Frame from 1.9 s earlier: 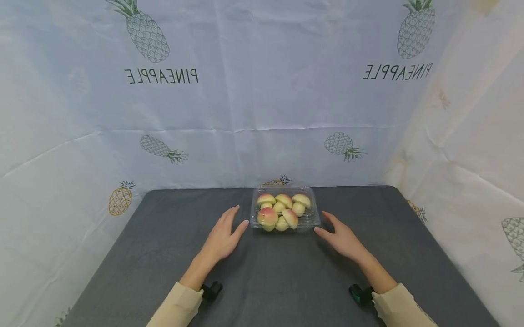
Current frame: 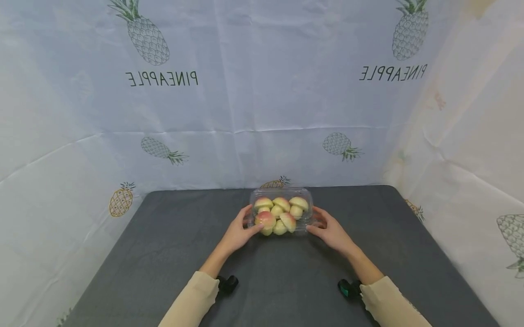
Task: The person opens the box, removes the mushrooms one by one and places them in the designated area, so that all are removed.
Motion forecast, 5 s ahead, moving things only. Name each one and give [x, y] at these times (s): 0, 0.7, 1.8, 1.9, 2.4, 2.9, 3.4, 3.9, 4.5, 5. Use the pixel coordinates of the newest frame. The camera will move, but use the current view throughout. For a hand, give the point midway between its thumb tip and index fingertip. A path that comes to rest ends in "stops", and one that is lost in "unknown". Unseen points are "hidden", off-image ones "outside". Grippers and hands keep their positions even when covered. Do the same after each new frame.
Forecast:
clear plastic clamshell box: [281, 213] [279, 220] [277, 226] stops
yellow toy mushroom with red-tinted cap: [285, 223] [284, 232] [280, 237] stops
yellow toy mushroom with red-tinted cap: [265, 223] [263, 231] [258, 237] stops
left hand: [257, 216] [253, 224] [252, 228] [252, 228] [252, 228] [251, 228] [251, 227] stops
right hand: [311, 218] [312, 228] [311, 233] [311, 233] [310, 233] [310, 231] stops

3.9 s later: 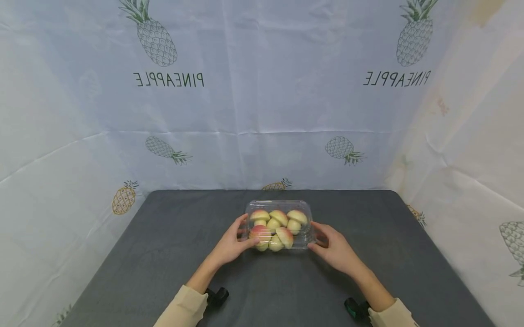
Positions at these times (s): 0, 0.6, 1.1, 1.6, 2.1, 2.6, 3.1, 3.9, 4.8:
right hand: [310, 237] [308, 235] [308, 234] [308, 230] [308, 226] [308, 221] [309, 217] [313, 205] [313, 194]

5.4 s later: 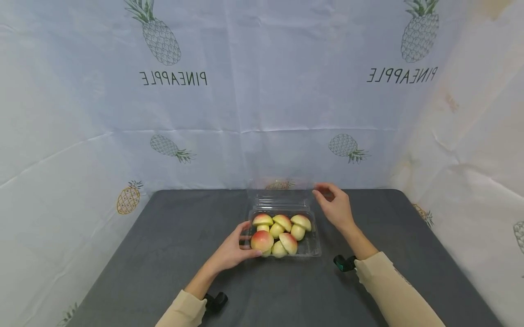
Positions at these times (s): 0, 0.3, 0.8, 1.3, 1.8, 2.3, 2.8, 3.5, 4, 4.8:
right hand: [315, 190] [316, 190] [314, 192] [313, 199] [312, 205] [312, 207] [313, 209] [317, 206] [314, 208] [303, 221]

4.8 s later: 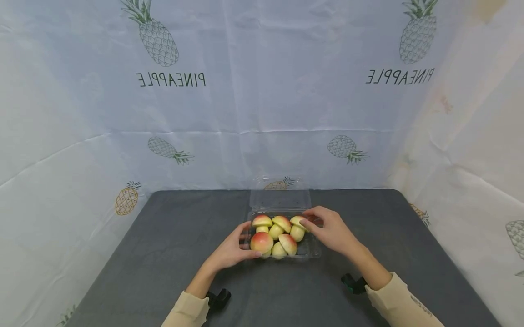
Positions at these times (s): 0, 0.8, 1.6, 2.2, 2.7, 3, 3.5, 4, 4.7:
yellow toy mushroom with red-tinted cap: [285, 246] [285, 246] [285, 246] [282, 245] [283, 244] [286, 241] [290, 236] [297, 228] [314, 217]
right hand: [301, 222] [292, 235] [283, 241] [280, 245] [281, 243] [284, 239] [289, 233] [296, 226] [315, 215]

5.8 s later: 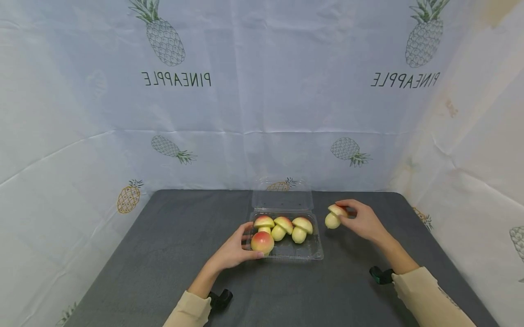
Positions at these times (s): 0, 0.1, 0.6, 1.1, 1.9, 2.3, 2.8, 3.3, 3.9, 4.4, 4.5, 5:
right hand: [339, 211] [340, 212] [342, 217] [339, 217] [337, 215] [327, 216] [310, 223] [293, 232] [278, 240] [268, 243] [267, 243] [261, 245]

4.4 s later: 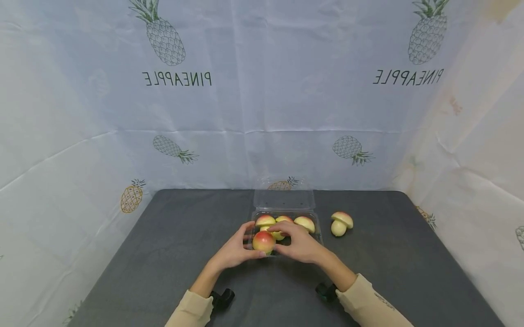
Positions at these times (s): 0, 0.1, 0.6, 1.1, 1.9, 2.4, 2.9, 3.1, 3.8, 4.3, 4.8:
yellow toy mushroom with red-tinted cap: [264, 243] [264, 243] [264, 243] [265, 242] [275, 239] [284, 236] [296, 234] [302, 232] [322, 226] [338, 220] [351, 217]
right hand: [269, 242] [268, 243] [263, 244] [262, 244] [273, 239] [283, 237] [295, 235] [302, 233] [323, 227] [342, 222] [358, 215]

